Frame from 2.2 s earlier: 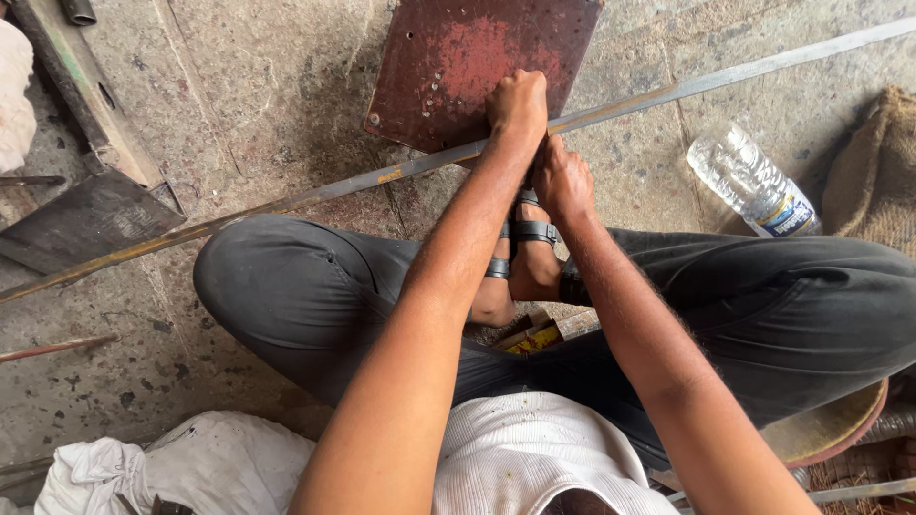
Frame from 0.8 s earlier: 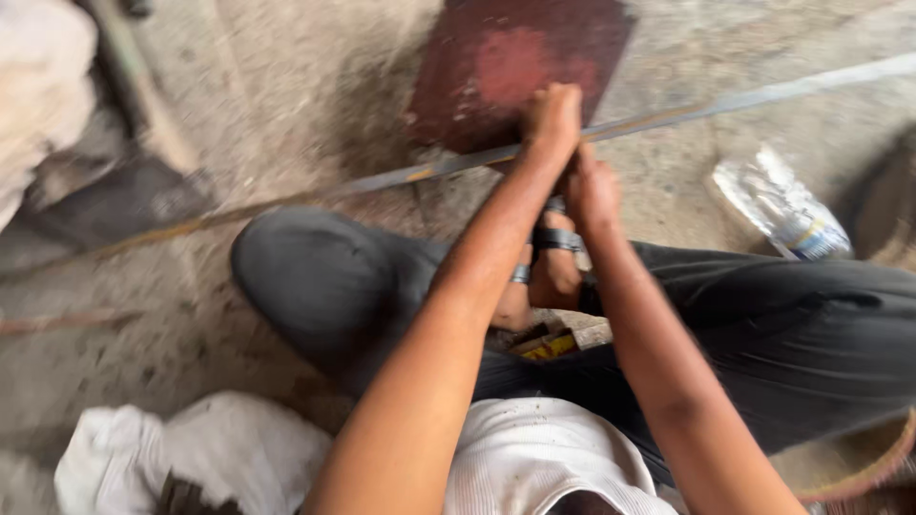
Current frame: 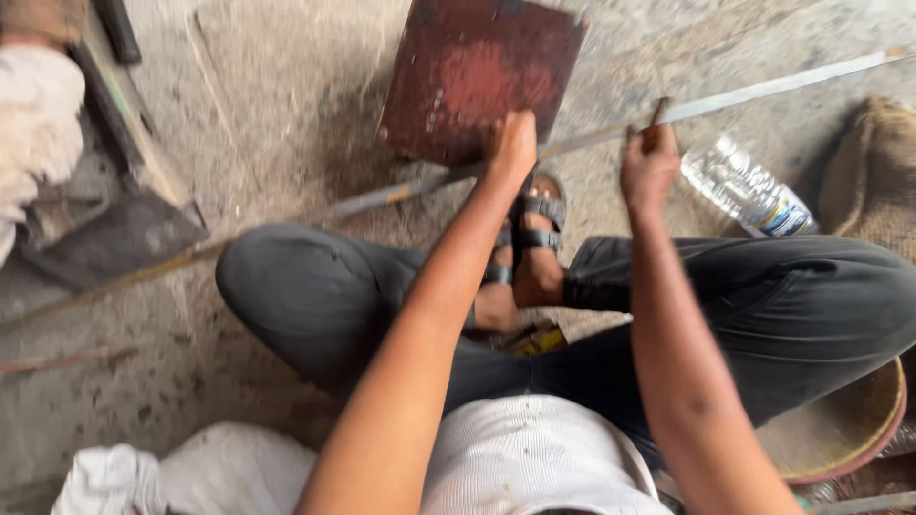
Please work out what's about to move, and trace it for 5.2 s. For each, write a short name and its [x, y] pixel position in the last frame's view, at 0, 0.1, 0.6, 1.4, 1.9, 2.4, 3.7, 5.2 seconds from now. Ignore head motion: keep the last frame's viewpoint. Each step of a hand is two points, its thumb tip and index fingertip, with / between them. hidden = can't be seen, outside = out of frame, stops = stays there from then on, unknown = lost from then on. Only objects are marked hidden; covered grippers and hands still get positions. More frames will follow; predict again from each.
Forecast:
long flat metal strip: [458, 175] [451, 183] [464, 157] [468, 158] [466, 160] [472, 163] [473, 164] [503, 156]
yellow hacksaw blade piece: [657, 117] [690, 110] [573, 112] [572, 118] [589, 111] [590, 123] [563, 141] [746, 105]
small dark metal piece: hidden hidden [541, 131] [549, 135] [557, 135] [558, 138] hidden hidden
left hand: [522, 128]/[524, 131] [520, 135]/[522, 137] [550, 125]/[545, 132] [550, 147]/[545, 119] [548, 146]/[552, 137] [550, 145]/[551, 141] [546, 145]/[549, 141] [488, 157]/[489, 153]
right hand: [630, 139]/[635, 139] [659, 113]/[668, 111] [551, 140]/[559, 116] [560, 143]/[561, 122] [565, 144]/[570, 117] [575, 143]/[579, 125] [581, 149]/[584, 146] [720, 98]/[728, 106]

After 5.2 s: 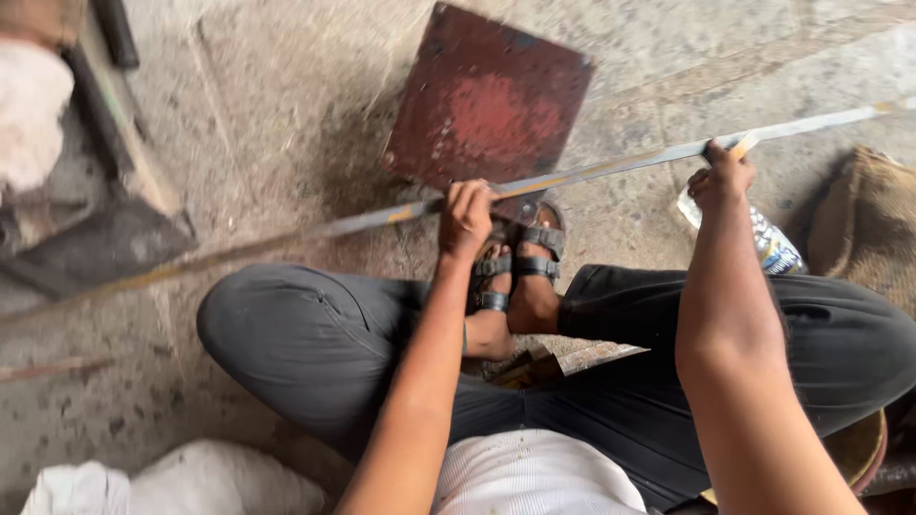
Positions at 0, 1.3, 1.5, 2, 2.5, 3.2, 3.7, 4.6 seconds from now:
long flat metal strip: [501, 190] [444, 212] [440, 210] [419, 220] stops
yellow hacksaw blade piece: [740, 147] [552, 179] [521, 195] [510, 199] [520, 193] [524, 189] stops
right hand: [715, 139]/[722, 147] [532, 200]/[535, 193] [508, 215]/[513, 193] [513, 219]/[503, 189] [515, 214]/[512, 186] [516, 208]/[519, 185] stops

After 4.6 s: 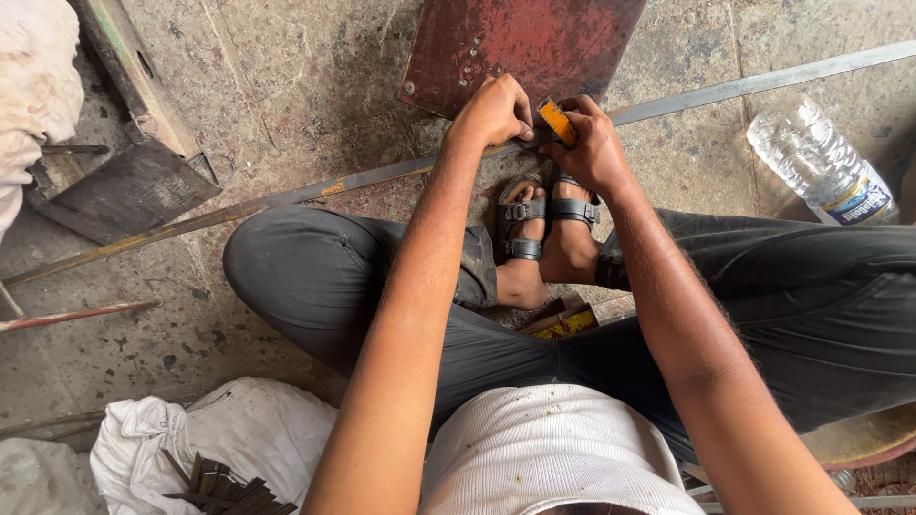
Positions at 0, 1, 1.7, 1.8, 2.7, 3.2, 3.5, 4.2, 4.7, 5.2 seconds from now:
long flat metal strip: [429, 164] [450, 158] [461, 155] [458, 158] [466, 156] [463, 152] [508, 150] [458, 167] stops
yellow hacksaw blade piece: [557, 122] [564, 120] [565, 130] [559, 133] [552, 138] [553, 177] [639, 106] [584, 135] stops
small dark metal piece: [538, 136] hidden hidden hidden hidden hidden [530, 92] [522, 134] [554, 146] [558, 144]
left hand: [530, 137]/[528, 126] [530, 119]/[526, 109] [533, 127]/[536, 108] [536, 133]/[536, 107] [528, 125]/[530, 113] [532, 115]/[537, 104] [531, 103]/[522, 94] [531, 133]/[519, 108] [554, 159]/[550, 119] [554, 156]/[554, 123]
right hand: [544, 150]/[551, 122] [547, 144]/[559, 110] [564, 141]/[569, 158] [558, 143]/[566, 158] [551, 154]/[558, 158] [548, 192]/[556, 190] [625, 125]/[620, 124] [573, 153]/[566, 126] stops

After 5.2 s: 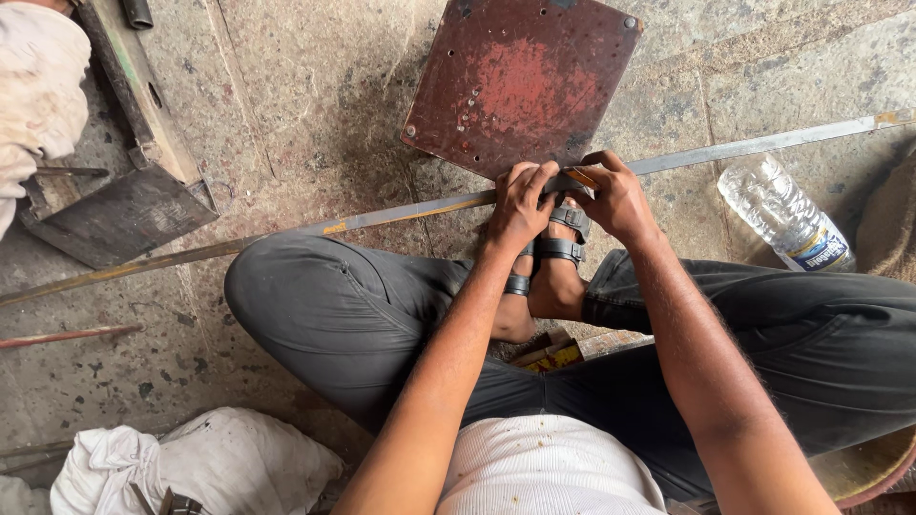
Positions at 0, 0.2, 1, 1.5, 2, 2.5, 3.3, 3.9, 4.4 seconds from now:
long flat metal strip: [469, 200] [472, 201] [475, 195] [481, 192] [477, 190] [475, 191] [475, 189] [490, 192] [485, 191]
yellow hacksaw blade piece: [580, 177] [582, 175] [589, 170] [579, 174] [610, 176] [581, 176] [621, 153] [606, 165] [608, 160]
small dark metal piece: [558, 183] [565, 183] [567, 176] hidden hidden hidden [540, 152] [563, 153] [569, 152]
left hand: [553, 195]/[555, 164] [552, 196]/[556, 168] [551, 193]/[560, 180] [562, 199]/[558, 177] [557, 187]/[558, 171] [558, 191]/[559, 173] [540, 155]/[534, 149] [565, 150]/[567, 140] [573, 160]/[578, 147]
right hand: [571, 196]/[568, 167] [570, 195]/[573, 167] [594, 174]/[603, 183] [579, 180]/[589, 178] [619, 192]/[623, 186] [591, 186]/[595, 181] [598, 175]/[614, 156] [603, 181]/[601, 157] [604, 178]/[610, 148]

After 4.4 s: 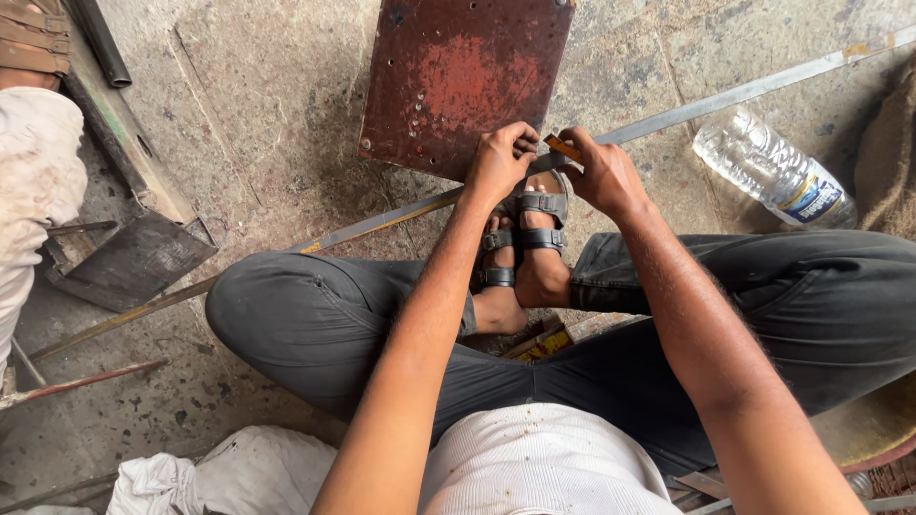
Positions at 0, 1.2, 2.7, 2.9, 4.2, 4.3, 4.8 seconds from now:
long flat metal strip: [449, 197] [448, 193] [470, 188] [474, 183] [467, 196] [471, 198] [463, 206]
yellow hacksaw blade piece: [565, 149] [570, 143] [576, 150] [577, 147] [593, 205] [636, 147] [654, 141]
small dark metal piece: [527, 146] [555, 152] hidden hidden hidden hidden [409, 180]
left hand: [532, 153]/[535, 140] [543, 146]/[550, 142] [551, 137]/[552, 129] [554, 129]/[557, 126] [556, 140]/[558, 121] [563, 137]/[564, 127] [413, 187]/[404, 183]
right hand: [565, 167]/[564, 137] [566, 161]/[575, 129] [583, 166]/[583, 158] [582, 163]/[589, 159] [598, 214]/[600, 206] [633, 159]/[639, 167] [720, 110]/[727, 120]

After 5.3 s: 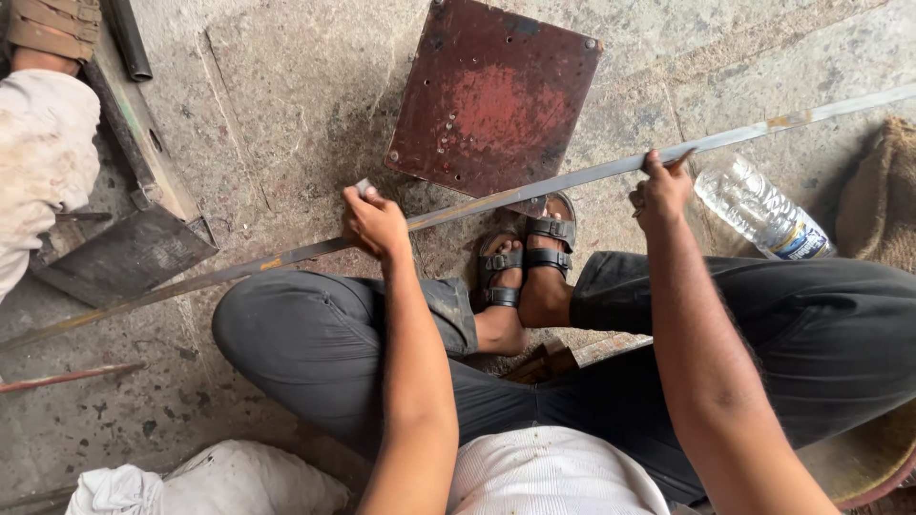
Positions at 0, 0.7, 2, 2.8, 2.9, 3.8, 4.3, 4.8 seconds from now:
long flat metal strip: [479, 205] [455, 218] [446, 224] stops
yellow hacksaw blade piece: [680, 160] [545, 190] [557, 195] [555, 194] [554, 194] [551, 201] [607, 165] [558, 197]
small dark metal piece: [364, 187] [531, 189] [538, 200] stops
left hand: [372, 186]/[363, 188] [534, 186]/[528, 190] [536, 217]/[520, 186] [533, 212]/[527, 188] [534, 211]/[526, 190] [539, 213]/[531, 187] [531, 211]/[534, 201] [533, 212]/[536, 202]
right hand: [657, 150]/[652, 160] [540, 201]/[539, 177] [547, 209]/[544, 184] [548, 207]/[540, 185] [548, 208]/[540, 185] [549, 211]/[548, 190] [602, 178]/[592, 183] [564, 204]/[572, 201]

